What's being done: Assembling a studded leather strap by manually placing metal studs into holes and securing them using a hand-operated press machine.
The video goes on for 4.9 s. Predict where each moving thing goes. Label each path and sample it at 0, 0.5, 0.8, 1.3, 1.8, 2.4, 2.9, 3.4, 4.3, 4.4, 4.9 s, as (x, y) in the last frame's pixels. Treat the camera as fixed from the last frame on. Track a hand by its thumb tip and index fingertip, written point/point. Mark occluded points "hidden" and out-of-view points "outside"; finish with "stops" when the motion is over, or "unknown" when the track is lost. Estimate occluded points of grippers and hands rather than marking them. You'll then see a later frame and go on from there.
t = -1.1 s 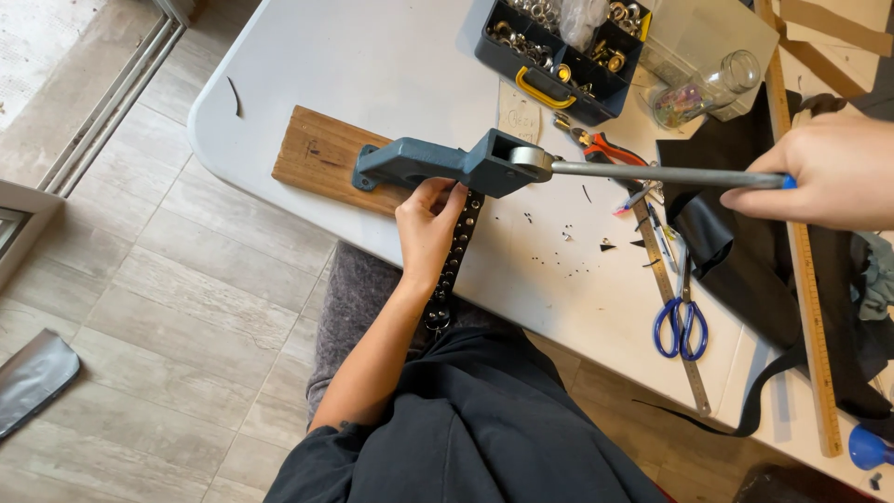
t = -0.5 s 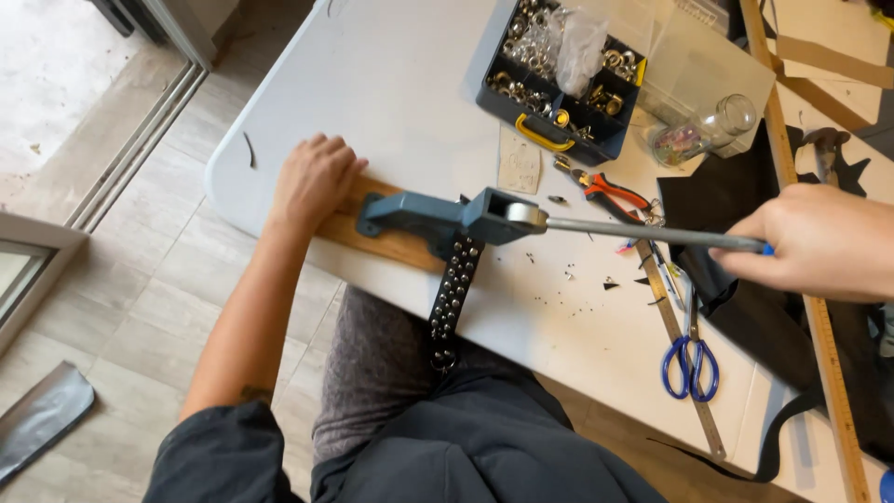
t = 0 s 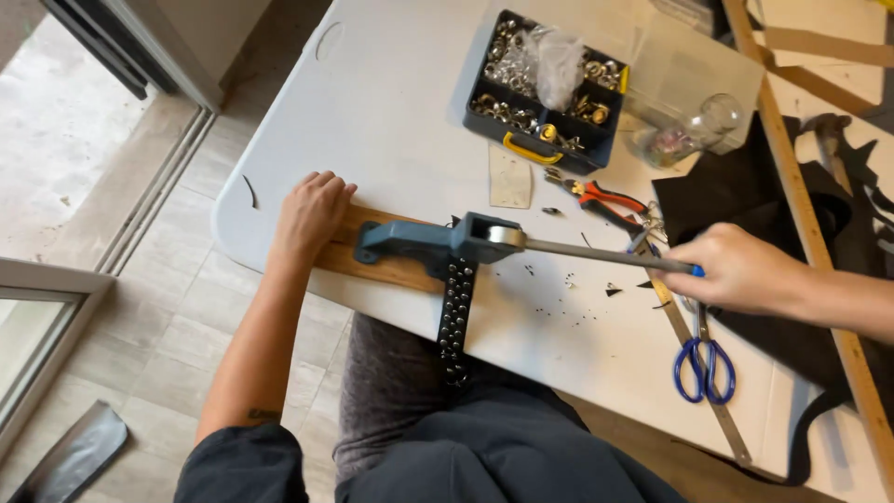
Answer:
metal hand press lever with blue tip: (609, 254) (630, 236) (638, 215) (662, 207) (660, 229) (623, 272) (618, 239) (655, 202) (655, 235) (652, 234) (633, 285)
black studded leather strap: (457, 299) (457, 307) (464, 307) (472, 309) (465, 303) (465, 303) (465, 303) (474, 309) (464, 307) stops
left hand: (355, 189)/(339, 201) (452, 280)/(440, 273) (457, 284)/(452, 261) (463, 284)/(462, 264) (426, 264)/(412, 264) (364, 208)/(349, 215) (434, 290)/(416, 280) (468, 296)/(458, 270) (420, 288)/(410, 278) (335, 245)/(336, 246) (334, 201)/(322, 212)
right hand: (668, 281)/(665, 288) (691, 265)/(714, 273) (696, 242)/(760, 247) (717, 235)/(768, 235) (710, 251)/(741, 258) (671, 286)/(675, 292) (672, 267)/(682, 272) (714, 228)/(771, 230) (710, 257)/(736, 261) (708, 257)/(738, 266) (675, 299)/(670, 302)

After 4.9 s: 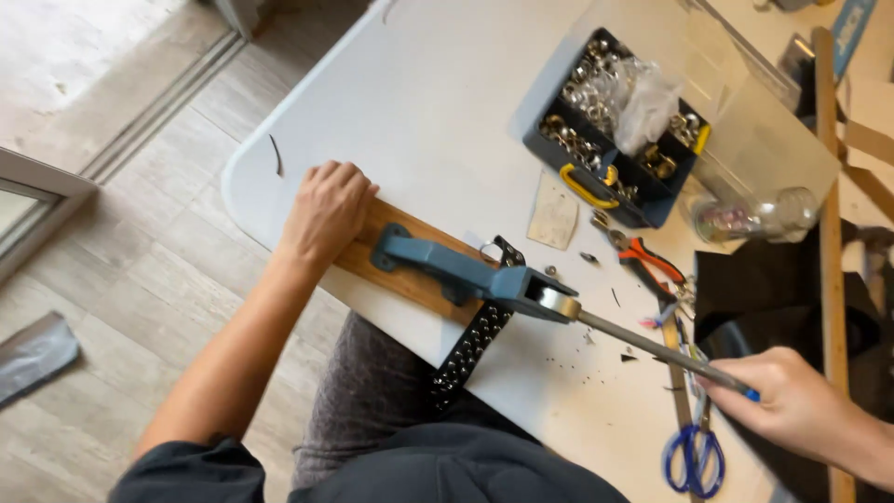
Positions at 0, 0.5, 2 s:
metal hand press lever with blue tip: (665, 354) (672, 321) (728, 313)
left hand: (372, 184)/(356, 192) (397, 275)/(391, 270) (476, 324)/(471, 319)
right hand: (708, 383)/(700, 383) (728, 369)/(732, 378) (785, 364)/(811, 377)

